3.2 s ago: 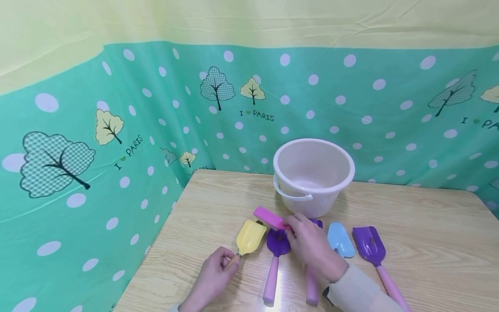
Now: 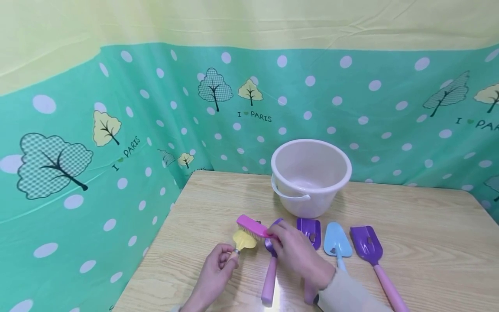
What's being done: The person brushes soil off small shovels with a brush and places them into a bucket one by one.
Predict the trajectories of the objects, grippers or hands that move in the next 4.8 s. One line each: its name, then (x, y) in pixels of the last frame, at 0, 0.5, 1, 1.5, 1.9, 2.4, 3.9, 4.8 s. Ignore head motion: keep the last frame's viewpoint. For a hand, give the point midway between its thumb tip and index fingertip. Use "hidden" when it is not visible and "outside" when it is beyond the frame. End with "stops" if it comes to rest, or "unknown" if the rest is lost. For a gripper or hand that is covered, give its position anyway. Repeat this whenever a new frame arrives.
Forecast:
pink brush: (258, 229) (265, 223) (253, 235) (267, 228) (274, 222) (269, 229) (320, 240) (333, 243)
small yellow shovel: (241, 244) (242, 242) (240, 244) (241, 242) (242, 242) (242, 242) (243, 192) (280, 171)
left hand: (233, 256) (233, 257) (232, 256) (233, 257) (233, 257) (232, 254) (233, 206) (265, 183)
right hand: (265, 240) (271, 234) (261, 246) (273, 238) (280, 232) (280, 242) (332, 254) (347, 257)

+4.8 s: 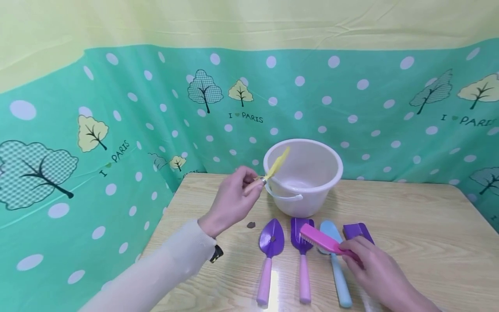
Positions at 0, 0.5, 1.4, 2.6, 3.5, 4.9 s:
pink brush: (326, 242) (329, 244) (334, 246) (335, 247) (336, 246) (339, 242)
small yellow shovel: (271, 172) (285, 171) (304, 169) hidden (299, 185) (299, 185)
left hand: (257, 184) (274, 175) (293, 169) (294, 178) (296, 176) (274, 204)
right hand: (340, 255) (342, 258) (348, 260) (348, 260) (351, 260) (352, 257)

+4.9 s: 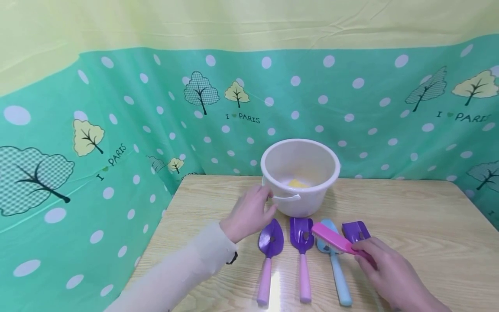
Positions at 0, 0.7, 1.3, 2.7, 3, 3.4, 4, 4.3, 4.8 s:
pink brush: (338, 241) (338, 241) (337, 241) (338, 244) (338, 244) (338, 244) (336, 245) (334, 245) (320, 244)
purple pointed trowel with pink handle: (268, 258) (268, 258) (268, 258) (271, 260) (268, 260) (265, 262) (262, 263) stops
left hand: (272, 204) (272, 238) (271, 261) (268, 272) (264, 274) (261, 274) (257, 274) stops
right hand: (351, 255) (351, 257) (351, 257) (352, 259) (353, 259) (353, 260) (350, 260) (347, 259) (333, 258)

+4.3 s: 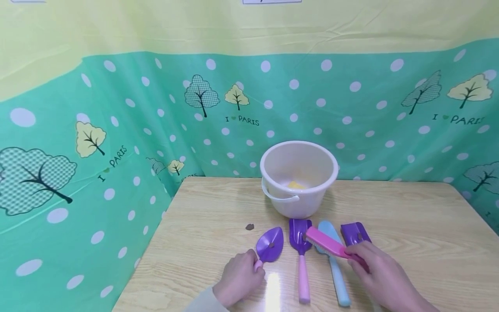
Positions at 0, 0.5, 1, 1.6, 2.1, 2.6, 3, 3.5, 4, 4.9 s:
pink brush: (332, 245) (319, 244) (303, 246) (283, 250) (276, 255) (281, 246) (283, 241) (284, 236) (269, 255) (282, 239)
purple pointed trowel with pink handle: (260, 263) (258, 263) (257, 264) (254, 265) (255, 265) (254, 268) (254, 270) stops
left hand: (255, 273) (254, 272) (253, 273) (250, 274) (251, 275) (250, 278) stops
right hand: (345, 259) (332, 258) (315, 258) (294, 263) (285, 267) (291, 259) (293, 254) (293, 247) (278, 266) (291, 250)

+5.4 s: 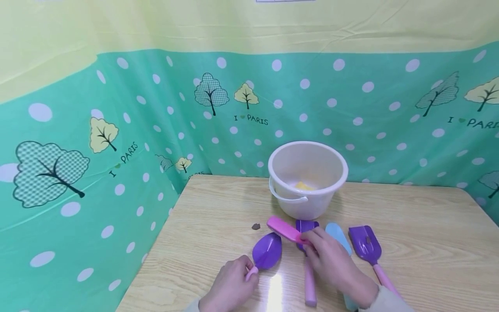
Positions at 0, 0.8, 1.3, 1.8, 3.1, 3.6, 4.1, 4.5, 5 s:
pink brush: (290, 232) (284, 249) (294, 239) (300, 233) (297, 234) (285, 244) (278, 253) (284, 248) (290, 242)
right hand: (299, 246) (295, 261) (305, 251) (311, 248) (309, 250) (297, 260) (291, 268) (295, 263) (301, 257)

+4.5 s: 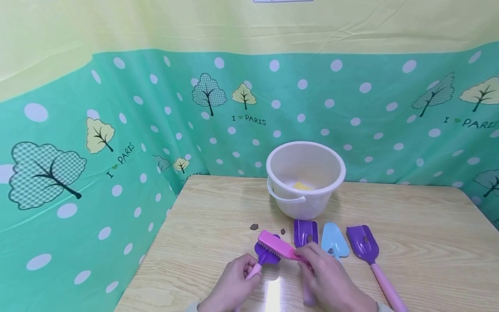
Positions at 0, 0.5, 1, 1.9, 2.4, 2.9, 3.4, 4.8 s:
pink brush: (282, 248) (288, 242) (296, 238) (278, 250) (280, 248) (285, 244) (291, 240) (300, 236)
right hand: (294, 262) (300, 257) (306, 253) (290, 266) (292, 263) (297, 260) (301, 255) (310, 250)

